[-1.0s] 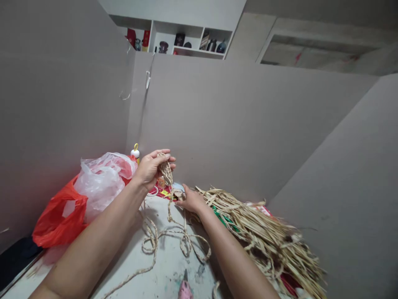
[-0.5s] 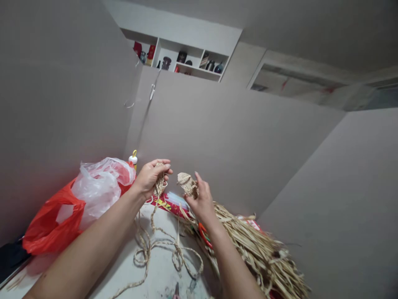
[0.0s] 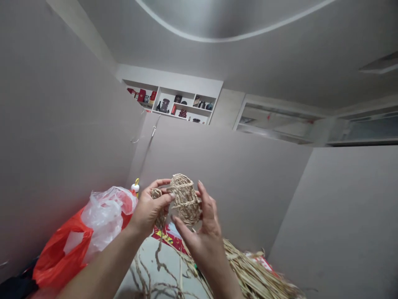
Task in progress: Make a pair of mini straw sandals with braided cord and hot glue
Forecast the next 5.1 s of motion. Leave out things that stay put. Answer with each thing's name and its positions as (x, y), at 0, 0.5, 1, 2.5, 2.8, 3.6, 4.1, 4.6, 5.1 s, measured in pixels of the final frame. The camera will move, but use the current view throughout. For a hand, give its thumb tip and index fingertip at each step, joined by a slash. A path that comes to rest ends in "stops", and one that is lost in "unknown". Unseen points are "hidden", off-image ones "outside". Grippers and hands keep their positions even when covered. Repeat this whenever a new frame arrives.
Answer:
woven mini straw sandal: (185, 199) (201, 230) (210, 241) (210, 249) stops
coiled braided straw cord sole: (159, 208) (167, 222) (172, 231) (176, 235) stops
left hand: (178, 194)/(171, 182) (192, 216)/(187, 195) (200, 226)/(197, 209) (202, 231)/(202, 215) (201, 227)/(200, 214) stops
right hand: (180, 214)/(202, 184) (212, 238)/(204, 239) (224, 245)/(216, 252) (230, 242)/(223, 258) (227, 240)/(224, 259) stops

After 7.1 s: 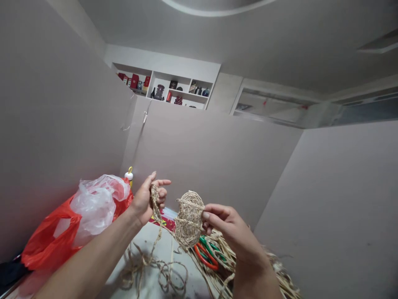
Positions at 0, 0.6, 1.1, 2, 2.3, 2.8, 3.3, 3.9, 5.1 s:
woven mini straw sandal: (189, 219) (181, 220) (179, 228) stops
coiled braided straw cord sole: (155, 202) (152, 199) (157, 203) (174, 194) (176, 190) (179, 195) (191, 204) (185, 247) (157, 279)
left hand: (156, 172)/(169, 182) (151, 168)/(168, 179) (150, 166)/(174, 175) (177, 192)/(175, 194) (178, 189)/(177, 189) (180, 190)/(178, 191) (196, 205)/(194, 207) (195, 234)/(197, 230) (162, 270)/(156, 266)
right hand: (199, 212)/(200, 221) (183, 215)/(181, 212) (178, 205)/(174, 209) (180, 201)/(174, 211) (186, 213)/(178, 227) (190, 220)/(186, 228) (200, 217)/(195, 224) (194, 239)/(197, 249) unknown

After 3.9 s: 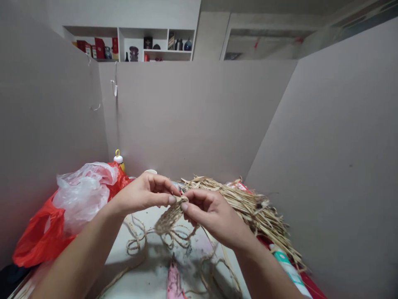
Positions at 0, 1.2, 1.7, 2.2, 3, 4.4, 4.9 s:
coiled braided straw cord sole: (171, 215) (156, 245) (159, 239) (161, 241) (166, 247) (160, 240) (153, 221)
pink hot glue gun: (174, 282) (174, 282) (189, 264) (206, 242) (189, 224) (185, 241) (180, 241)
left hand: (178, 201)/(181, 197) (159, 237)/(154, 234) (161, 233)/(158, 231) (164, 237)/(161, 234) (165, 250)/(166, 247) (163, 243)/(166, 233) (155, 219)/(153, 217)

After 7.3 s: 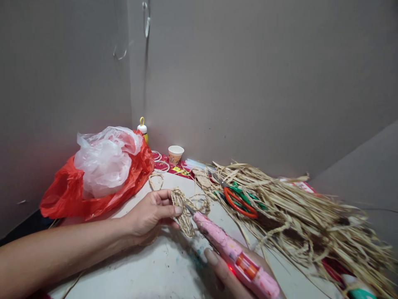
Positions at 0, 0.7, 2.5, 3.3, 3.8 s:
coiled braided straw cord sole: (182, 212) (182, 210) (178, 196) (176, 194) (173, 191)
left hand: (189, 211)/(186, 203) (186, 209)/(182, 201) (181, 195)/(177, 189) (180, 190)/(174, 184) (178, 188)/(175, 181)

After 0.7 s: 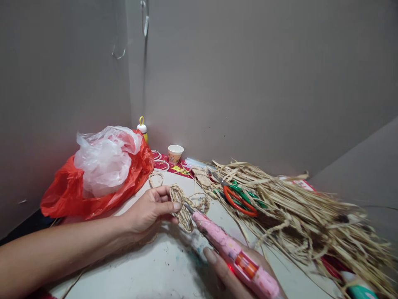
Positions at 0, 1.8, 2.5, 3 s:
coiled braided straw cord sole: (182, 208) (177, 195) (175, 192) (172, 189)
left hand: (186, 207)/(182, 199) (180, 193)/(177, 187) (179, 188)/(174, 183) (177, 186)/(174, 179)

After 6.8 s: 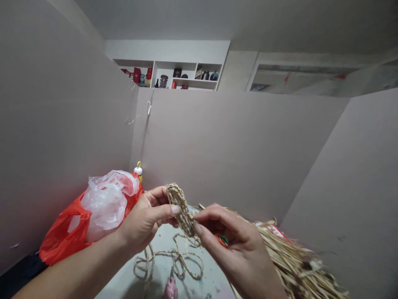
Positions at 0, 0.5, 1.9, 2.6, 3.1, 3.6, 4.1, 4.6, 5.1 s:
coiled braided straw cord sole: (182, 210) (178, 207) (181, 219) (189, 238) (187, 239) (186, 245) (187, 246) (199, 220) (208, 222)
left hand: (183, 208)/(179, 202) (178, 202)/(176, 194) (179, 215)/(177, 205) (192, 234)/(192, 224) (194, 238)/(198, 228) (190, 241)/(196, 230) (196, 232)/(197, 236) (197, 239)/(196, 234) (196, 251)/(194, 232)
right hand: (193, 224)/(192, 228) (195, 227)/(194, 227) (205, 237)/(199, 237) (196, 240)/(198, 242) (207, 225)/(194, 208) (199, 247)/(180, 209) (201, 257)/(185, 219) (221, 236)/(206, 201) (210, 222)/(206, 212)

